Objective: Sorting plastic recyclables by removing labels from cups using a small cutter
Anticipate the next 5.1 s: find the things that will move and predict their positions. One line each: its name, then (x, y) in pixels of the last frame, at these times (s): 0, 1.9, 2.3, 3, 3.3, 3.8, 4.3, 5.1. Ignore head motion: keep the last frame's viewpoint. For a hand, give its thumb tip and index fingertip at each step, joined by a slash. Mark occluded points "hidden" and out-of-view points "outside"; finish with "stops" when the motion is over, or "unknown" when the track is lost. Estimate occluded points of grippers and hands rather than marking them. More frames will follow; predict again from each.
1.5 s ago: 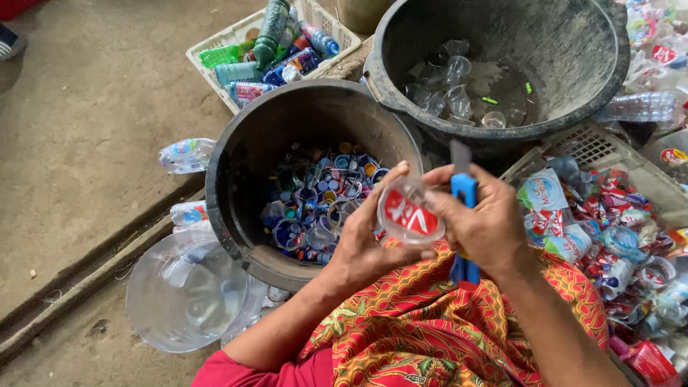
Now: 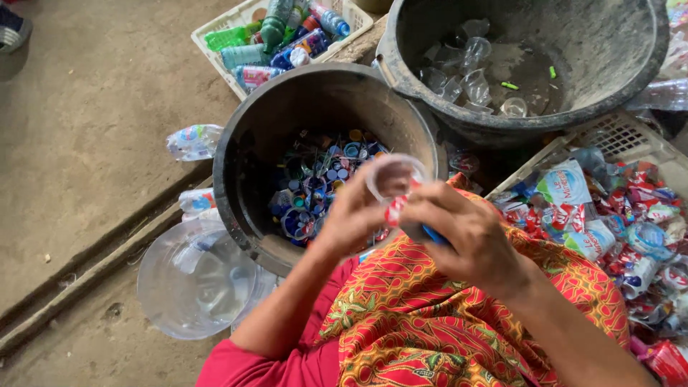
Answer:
blue utility cutter: (430, 232) (395, 145) (229, 230) (441, 186) (653, 212) hidden hidden (612, 292)
clear plastic cup with red Vit seal: (394, 183) (259, 232) (235, 235) (272, 195) (385, 171) (515, 184) (534, 192) (502, 214)
red and white Vit film seal: (396, 210) (384, 144) (219, 231) (428, 150) (660, 183) hidden hidden hidden
left hand: (406, 215)/(402, 160) (233, 241)/(228, 241) (185, 252)/(203, 250) (265, 221)/(258, 215) (378, 199)/(379, 189) (535, 198)/(532, 198) (550, 208)/(552, 213) (530, 225)/(532, 221)
right hand: (417, 233)/(396, 214) (359, 170)/(352, 153) (222, 246)/(197, 224) (409, 168)/(419, 165) (623, 192)/(638, 177) (538, 235)/(532, 221) (558, 240)/(546, 226) (585, 220)/(569, 216)

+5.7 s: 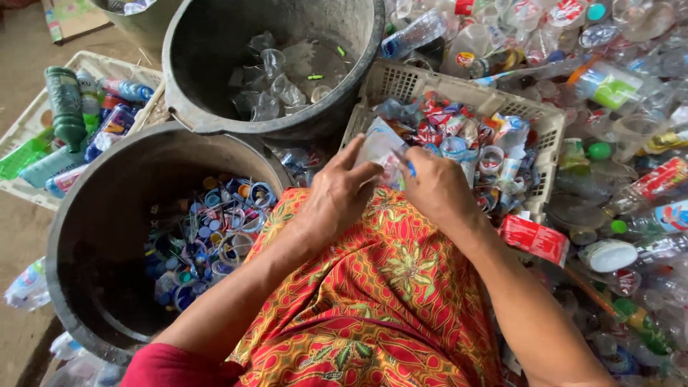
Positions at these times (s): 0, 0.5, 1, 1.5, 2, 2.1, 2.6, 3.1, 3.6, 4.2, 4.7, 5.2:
blue utility cutter: (410, 169) (450, 136) (347, 96) (377, 65) (556, 331) (551, 295) (524, 292) (499, 230) (343, 222) (315, 250) (283, 282) (229, 248)
clear plastic cup with red Vit seal: (378, 159) (376, 172) (300, 86) (273, 104) stops
clear plastic cup with red-printed rim: hidden hidden hidden hidden (549, 231) (549, 231) (515, 216) (461, 191) (275, 190) (269, 241) (232, 253) (151, 224)
red printed film seal: hidden hidden hidden hidden (549, 230) (549, 230) (519, 214) (469, 188) (269, 181) (243, 208) (222, 229) (134, 209)
left hand: (369, 181)/(378, 180) (377, 184)/(376, 178) (309, 99)/(291, 57) (306, 120)/(302, 94) (479, 200)/(494, 175) (481, 201)/(496, 177) (476, 203)/(489, 181) (461, 233)/(463, 146) (265, 230)/(219, 164) (258, 243)/(251, 209) (193, 253)/(220, 206) (148, 229)/(144, 192)
right hand: (402, 169)/(404, 166) (437, 143)/(436, 128) (315, 68)/(316, 54) (363, 80)/(365, 68) (552, 299)/(551, 304) (540, 281)/(550, 281) (525, 263)/(526, 261) (478, 203)/(480, 188) (312, 187)/(315, 183) (286, 239)/(283, 203) (253, 248)/(259, 246) (181, 267)/(187, 213)

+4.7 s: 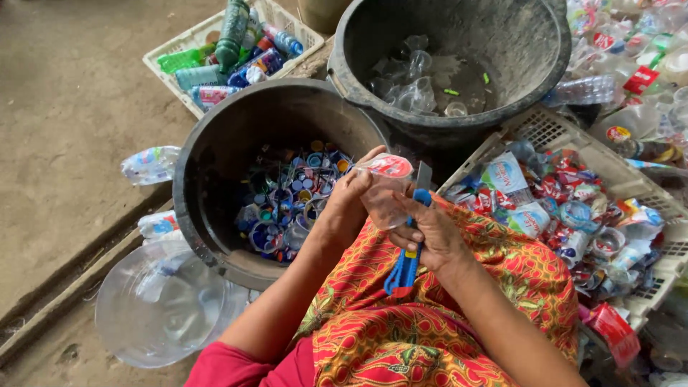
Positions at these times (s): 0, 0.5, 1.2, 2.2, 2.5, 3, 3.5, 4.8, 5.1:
blue utility cutter: (412, 234) (408, 180) (394, 202) (414, 252) (421, 269) (429, 214) (422, 204) (516, 211) (582, 218)
clear plastic cup with red-printed rim: (386, 189) (365, 132) (355, 168) (350, 170) (348, 172) (374, 191) (380, 193) (480, 175) (469, 166)
red printed film seal: (388, 166) (361, 113) (352, 163) (352, 171) (350, 171) (379, 188) (384, 189) (511, 184) (577, 188)
left hand: (368, 173)/(383, 148) (368, 134)/(361, 106) (338, 156)/(344, 136) (353, 147)/(354, 142) (352, 148)/(354, 143) (391, 220)/(366, 146) (389, 208)/(374, 160) (471, 195)/(472, 196) (464, 191)/(469, 186)
right hand: (400, 193)/(403, 195) (371, 177)/(378, 139) (354, 198)/(369, 181) (366, 175)/(364, 148) (364, 198)/(365, 194) (399, 183)/(401, 173) (380, 181)/(387, 171) (508, 179)/(512, 178) (572, 180)/(576, 181)

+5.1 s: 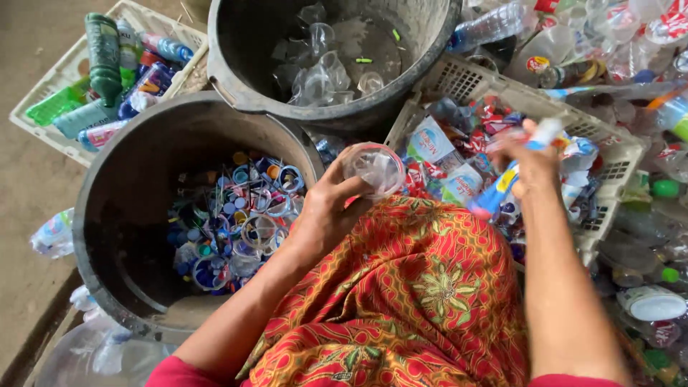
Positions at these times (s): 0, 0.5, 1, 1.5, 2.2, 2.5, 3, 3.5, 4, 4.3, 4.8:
blue utility cutter: (514, 172) (505, 139) (429, 215) (433, 241) (440, 181) (454, 168) (453, 200) (464, 138) (362, 57) (340, 46) (367, 80)
clear plastic cup with red-printed rim: (374, 172) (380, 172) (384, 180) (371, 169) (372, 179) (382, 196) (387, 205) (373, 164) (347, 121) (340, 107) (344, 105)
red printed film seal: (503, 143) (484, 144) hidden hidden hidden hidden hidden hidden hidden hidden hidden
left hand: (378, 198)/(380, 192) (379, 203)/(385, 198) (382, 221)/(392, 204) (364, 209)/(364, 204) (377, 225)/(370, 221) (380, 240)/(373, 238) (387, 251)/(378, 249) (377, 185)/(379, 173) (331, 110)/(330, 100) (309, 87)/(310, 67) (320, 82)/(319, 75)
right hand: (496, 138)/(501, 136) (475, 156)/(488, 139) (400, 177)/(403, 167) (418, 254)/(413, 237) (443, 184)/(441, 167) (456, 178)/(453, 163) (431, 205)/(427, 202) (444, 151)/(445, 144) (346, 85)/(348, 72) (335, 58)/(337, 58) (368, 85)/(361, 79)

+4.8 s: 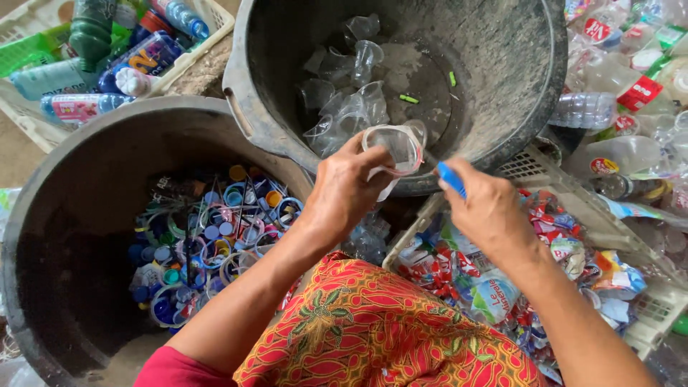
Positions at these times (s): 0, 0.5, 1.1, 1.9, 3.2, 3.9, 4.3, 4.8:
blue utility cutter: (450, 178) (451, 186) (568, 203) outside outside outside outside outside
clear plastic cup with red-printed rim: (391, 154) (397, 162) (382, 138) hidden (345, 143) stops
left hand: (393, 176)/(395, 168) (405, 192)/(407, 189) (411, 203)/(418, 162) outside outside outside outside outside
right hand: (449, 185)/(441, 173) (474, 197)/(465, 181) (556, 228)/(525, 202) outside outside outside (418, 386)/(415, 375) outside

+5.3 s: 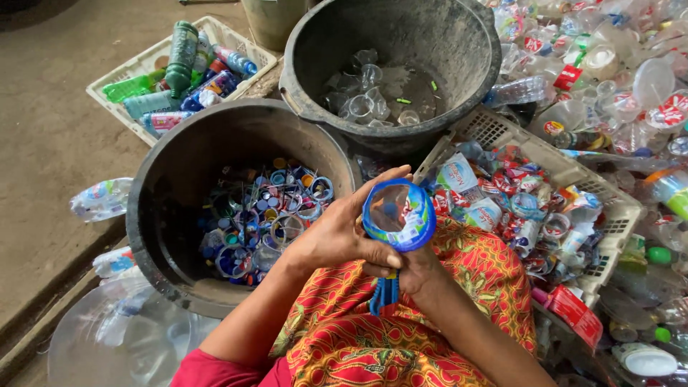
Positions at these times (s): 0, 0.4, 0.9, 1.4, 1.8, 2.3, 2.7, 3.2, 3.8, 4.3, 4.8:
blue utility cutter: (386, 288) (376, 293) (381, 291) (440, 227) (433, 224) (403, 226) (401, 225) (431, 246) (429, 229) (424, 222) (408, 230)
clear plastic cup with blue rim: (398, 216) (385, 208) (387, 211) (387, 221) (383, 244) (378, 228) (384, 233) (365, 202) (391, 215) (386, 209) (382, 211)
left hand: (401, 264)/(402, 167) (385, 235)/(374, 160) (375, 230)/(377, 206) (371, 235)/(382, 223) (382, 247)/(387, 225) (365, 217)/(364, 212) (366, 221)/(365, 219) (369, 219)/(365, 212) (378, 246)/(386, 235) (379, 236)/(383, 224) (378, 231)/(379, 230)
right hand: (377, 236)/(375, 240) (367, 238)/(360, 240) (365, 245)/(353, 236) (412, 218)/(408, 203) (403, 224)/(402, 206) (408, 226)/(395, 194) (409, 234)/(387, 196) (432, 227)/(417, 204) (406, 223)/(407, 204) (417, 220)/(412, 202) (416, 222)/(414, 222)

